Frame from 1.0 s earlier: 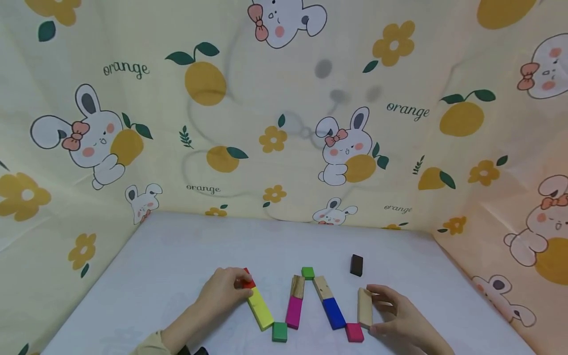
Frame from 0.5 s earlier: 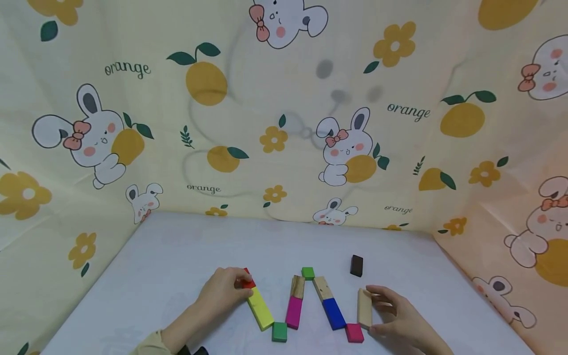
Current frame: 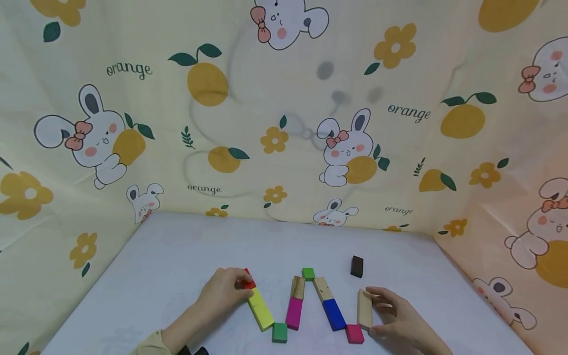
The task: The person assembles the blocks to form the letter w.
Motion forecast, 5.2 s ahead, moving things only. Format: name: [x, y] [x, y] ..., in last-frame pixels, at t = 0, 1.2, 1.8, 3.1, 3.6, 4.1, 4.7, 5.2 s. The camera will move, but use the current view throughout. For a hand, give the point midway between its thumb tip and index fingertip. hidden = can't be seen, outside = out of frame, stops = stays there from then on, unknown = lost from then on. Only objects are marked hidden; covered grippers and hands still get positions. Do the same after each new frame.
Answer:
dark brown block: [357, 266] [357, 266] [357, 266] [359, 266] [371, 274] [371, 280] [367, 281] [366, 281]
right hand: [371, 307] [371, 308] [374, 275] [365, 262] [378, 267] [378, 270] stops

